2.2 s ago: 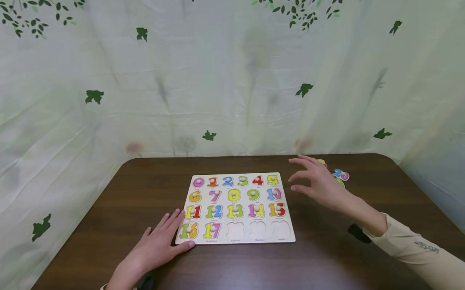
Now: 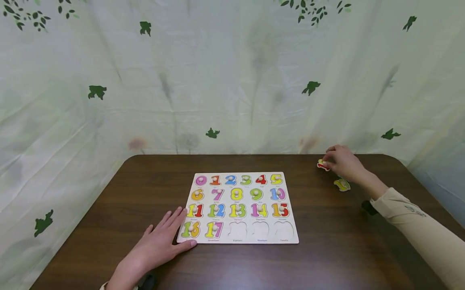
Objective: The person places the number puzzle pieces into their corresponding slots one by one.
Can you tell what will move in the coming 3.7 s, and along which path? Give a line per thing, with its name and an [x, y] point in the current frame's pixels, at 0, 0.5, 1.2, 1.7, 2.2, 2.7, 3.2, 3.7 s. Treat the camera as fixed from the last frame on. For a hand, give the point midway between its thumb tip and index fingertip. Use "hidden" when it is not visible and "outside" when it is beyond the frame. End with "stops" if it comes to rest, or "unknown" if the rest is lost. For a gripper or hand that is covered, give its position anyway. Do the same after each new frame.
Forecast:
red and yellow number 18 puzzle piece: [323, 164] [301, 177] [252, 209] [238, 229] stops
right hand: [316, 164] [295, 177] [247, 210] [232, 229] [231, 231] [232, 230] [248, 212] [290, 193]

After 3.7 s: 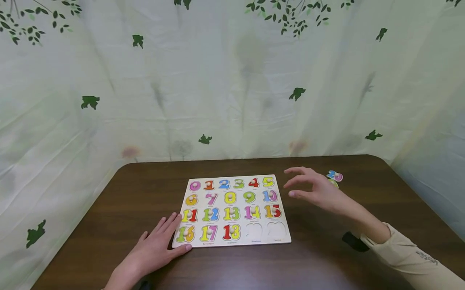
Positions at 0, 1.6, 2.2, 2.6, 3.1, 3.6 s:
yellow and green number 19 puzzle piece: [333, 184] [328, 186] [318, 188] [298, 200] [269, 216] [254, 231]
right hand: [280, 192] [321, 187] [312, 190] [293, 202] [264, 218] [250, 232]

